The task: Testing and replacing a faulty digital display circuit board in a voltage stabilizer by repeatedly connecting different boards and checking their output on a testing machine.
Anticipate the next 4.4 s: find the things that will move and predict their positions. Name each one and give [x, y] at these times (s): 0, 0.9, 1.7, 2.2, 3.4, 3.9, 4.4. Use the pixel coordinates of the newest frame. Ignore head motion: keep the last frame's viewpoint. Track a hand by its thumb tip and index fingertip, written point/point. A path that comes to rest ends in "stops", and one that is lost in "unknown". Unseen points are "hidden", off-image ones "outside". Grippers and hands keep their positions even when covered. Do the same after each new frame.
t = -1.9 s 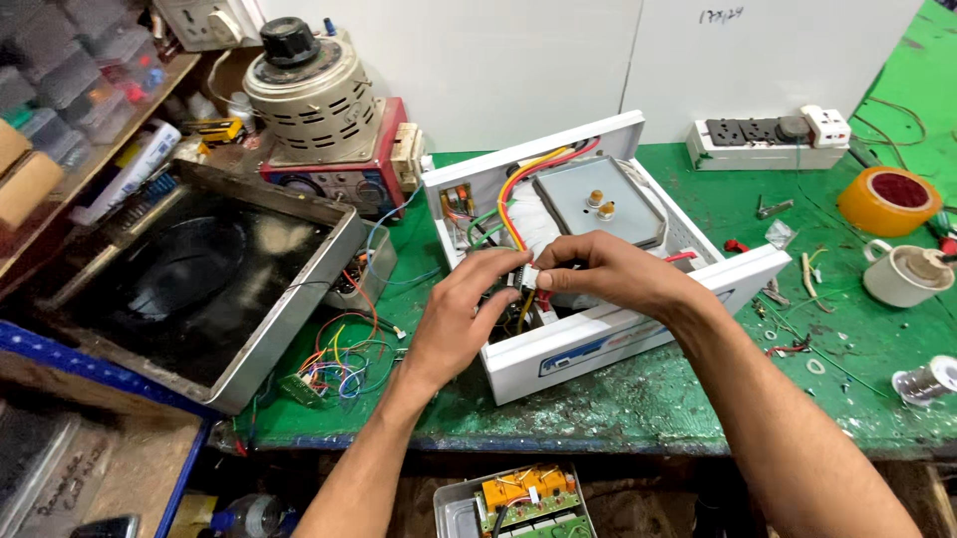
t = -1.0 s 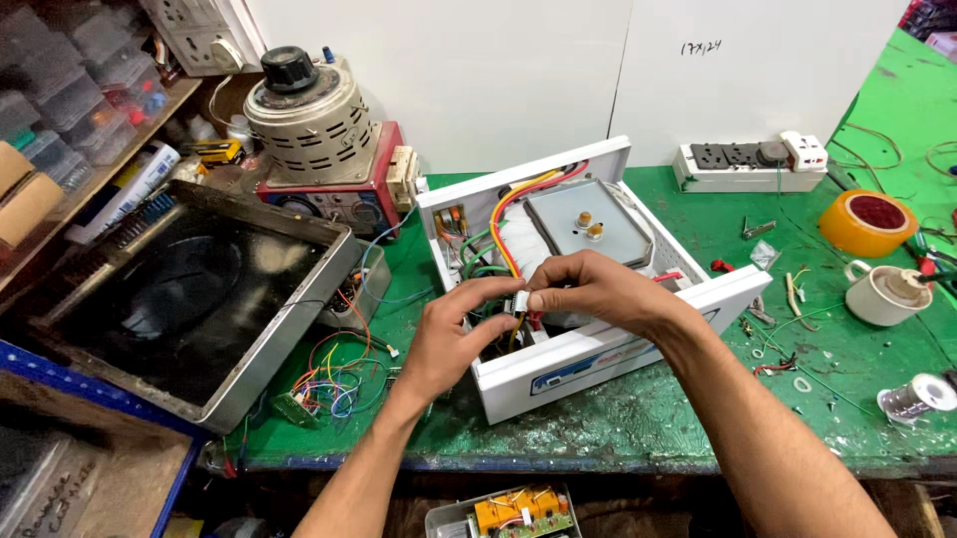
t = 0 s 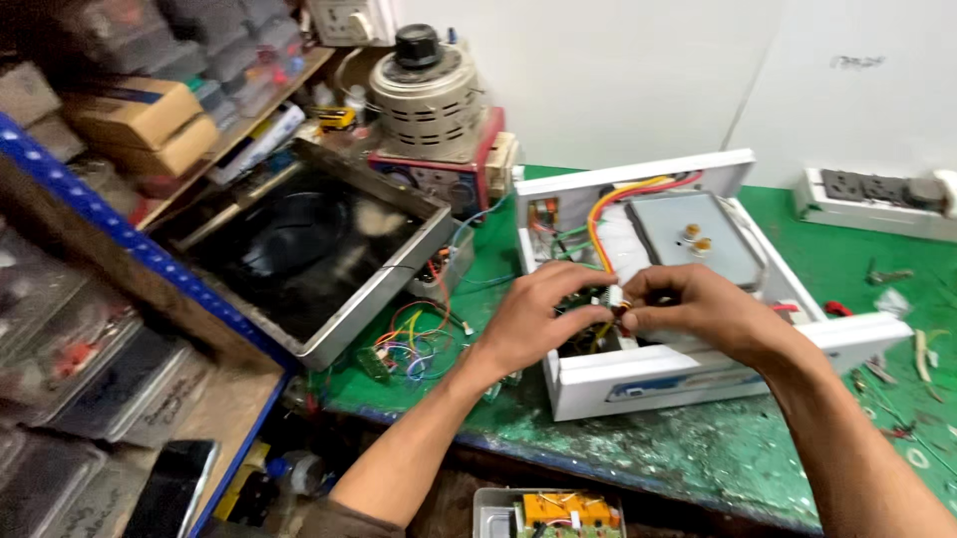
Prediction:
left hand: [608, 312]/[615, 279] [436, 187]/[423, 189] [440, 183]/[425, 191] [417, 104]/[441, 108] [617, 320]/[621, 283] stops
right hand: [621, 323]/[624, 326] [616, 315]/[619, 310] [619, 309]/[623, 306] [624, 312]/[633, 316] [618, 309]/[614, 313] [617, 311]/[617, 318] [622, 312]/[620, 320]

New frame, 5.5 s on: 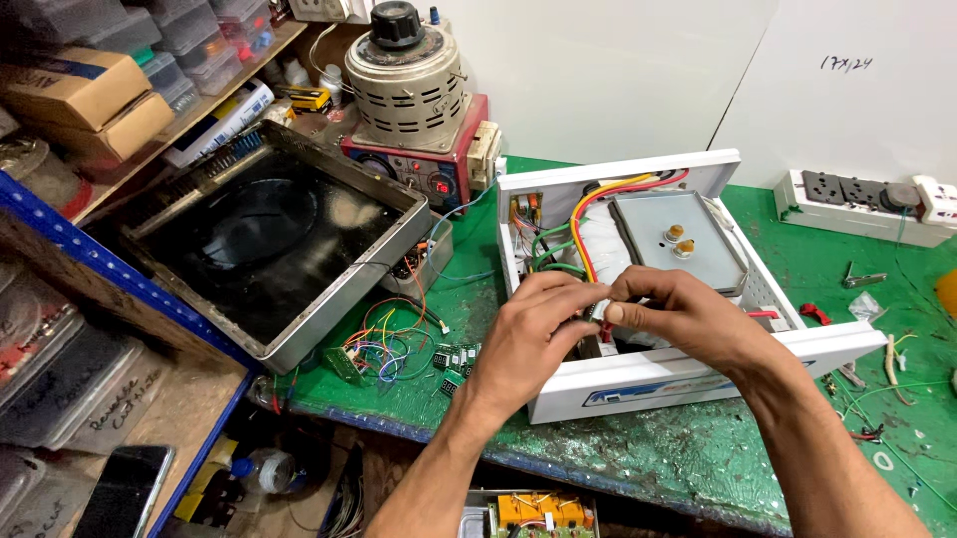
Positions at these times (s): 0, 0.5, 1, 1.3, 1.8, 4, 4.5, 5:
white wire connector: [601, 309] [598, 307] [610, 293] [607, 300] [604, 305] [620, 294] [641, 284] [656, 278]
small green digital display board: [586, 312] [583, 311] [434, 291] [480, 360] hidden hidden hidden hidden
left hand: [595, 323]/[607, 289] [594, 323]/[598, 280] [446, 306]/[440, 268] [482, 383]/[490, 341] [420, 174]/[405, 173] unknown
right hand: [603, 311]/[607, 324] [598, 309]/[601, 326] [615, 296]/[611, 312] [612, 305]/[613, 322] [608, 309]/[607, 325] [623, 301]/[625, 305] unknown

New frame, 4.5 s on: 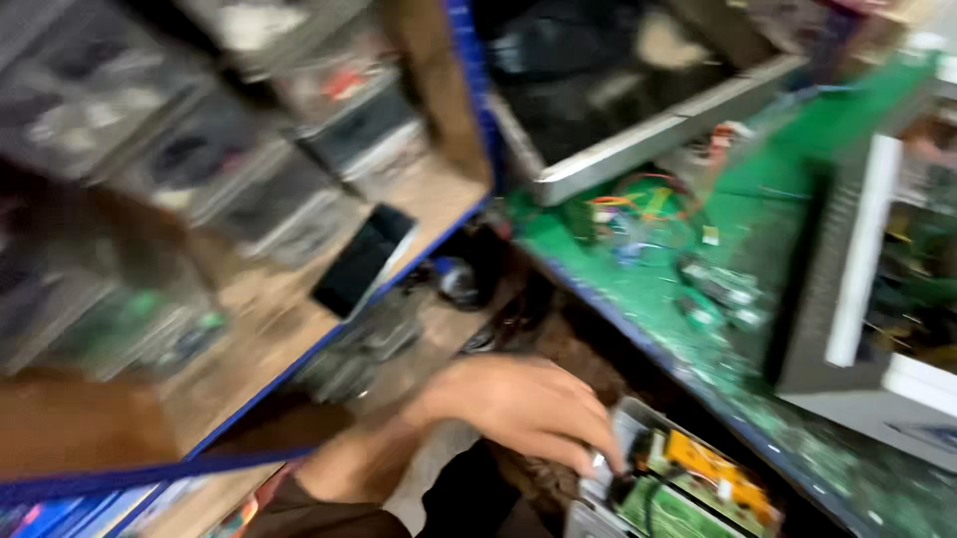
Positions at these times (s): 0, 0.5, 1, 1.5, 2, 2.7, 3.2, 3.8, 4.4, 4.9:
small green digital display board: [687, 266] [687, 266] [687, 266] [687, 266] [688, 263] [714, 267] [714, 268] [721, 269] [672, 233] [679, 243]
left hand: [591, 470]/[621, 466] [610, 443]/[631, 459] [685, 323]/[706, 284] [659, 254]/[706, 223] [683, 264]/[694, 242] [709, 279]/[716, 215] [708, 284]/[709, 222] [714, 289]/[714, 221] [646, 248]/[666, 212] [653, 252]/[710, 245]

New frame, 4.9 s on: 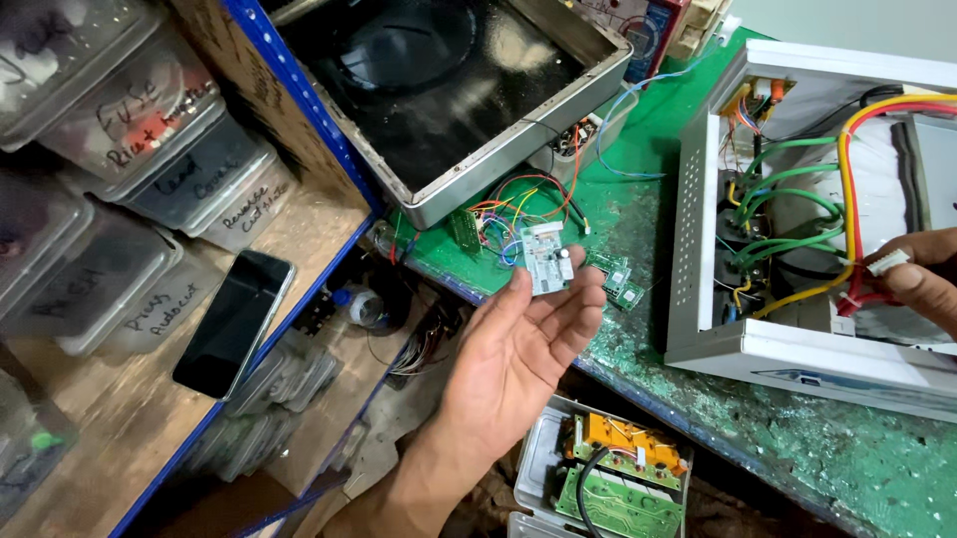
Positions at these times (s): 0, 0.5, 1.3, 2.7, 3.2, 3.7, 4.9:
small green digital display board: [547, 259] [556, 278] [565, 287] [571, 315] [572, 326] stops
small green digital display board: [610, 269] [610, 269] [610, 269] [610, 269] [610, 269] [610, 269] [614, 245]
left hand: [523, 276]/[575, 256] [529, 295]/[592, 273] [536, 303]/[600, 281] [569, 335]/[591, 291] [605, 306]/[613, 269] [574, 280]/[600, 243] [598, 261]/[607, 207]
right hand: [882, 270]/[864, 278] [884, 270]/[866, 264] [883, 276]/[876, 264] [888, 278]/[874, 272] [885, 280]/[872, 272] [885, 285]/[874, 276] [909, 269]/[894, 266]

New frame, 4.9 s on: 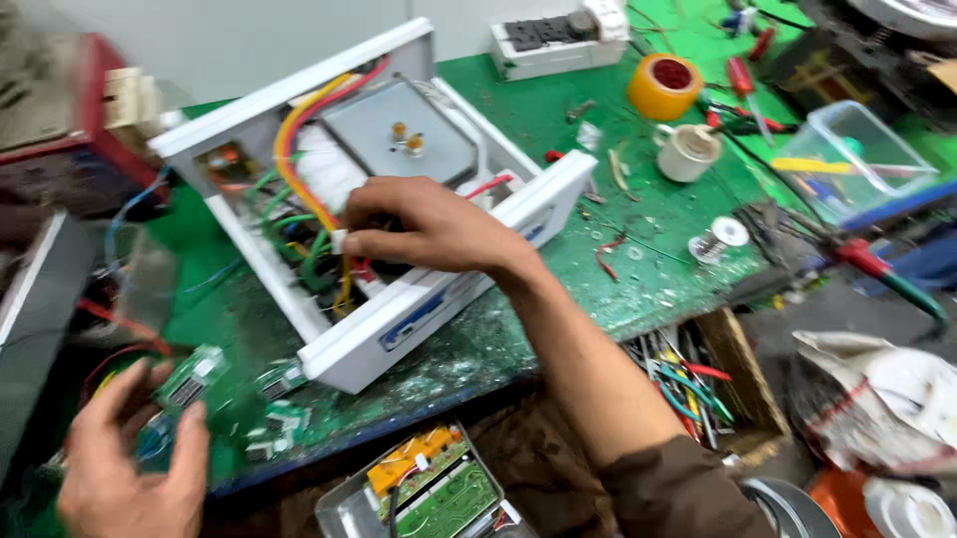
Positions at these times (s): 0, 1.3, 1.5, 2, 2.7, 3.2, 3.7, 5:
white wire connector: [339, 241] [350, 241] [354, 237] [364, 232] [386, 223] [414, 203] [419, 200] [374, 228]
small green digital display board: [193, 380] [210, 394] [297, 403] [434, 379] stops
left hand: [192, 403]/[137, 366] [200, 444]/[76, 410] [295, 443]/[242, 406] [408, 396]/[412, 398] [258, 471]/[204, 432] [265, 469]/[223, 436] [267, 468]/[225, 438] [296, 392]/[266, 372]
right hand: [343, 245]/[354, 240] [355, 245]/[369, 249] [360, 244]/[371, 246] [368, 238]/[369, 229] [392, 234]/[390, 219] [413, 213]/[416, 208] [418, 211]/[427, 208] [381, 237]/[379, 226]

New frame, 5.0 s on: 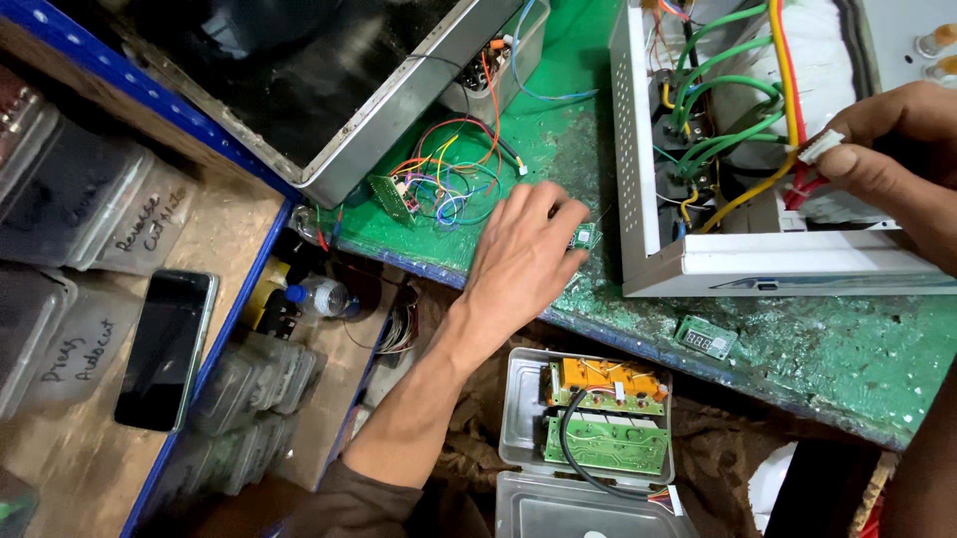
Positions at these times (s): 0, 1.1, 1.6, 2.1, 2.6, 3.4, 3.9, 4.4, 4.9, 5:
white wire connector: [821, 146] [833, 147] [820, 158] [824, 168] [821, 159] [816, 162] [814, 165] [820, 165] stops
small green digital display board: [579, 235] [788, 135] [789, 156] [795, 168] [796, 160] [785, 154] stops
left hand: [582, 256]/[579, 222] [781, 156]/[841, 98] [790, 173]/[862, 117] [803, 186]/[867, 139] [804, 188]/[852, 130] outside outside outside outside outside
right hand: [824, 163]/[825, 147] [824, 155]/[817, 174] [818, 163]/[816, 180] [820, 174]/[822, 186] [832, 165]/[819, 189] [829, 172]/[814, 195] [827, 177]/[816, 206] [833, 171]/[822, 202] [832, 169]/[809, 195] [834, 167]/[810, 195]

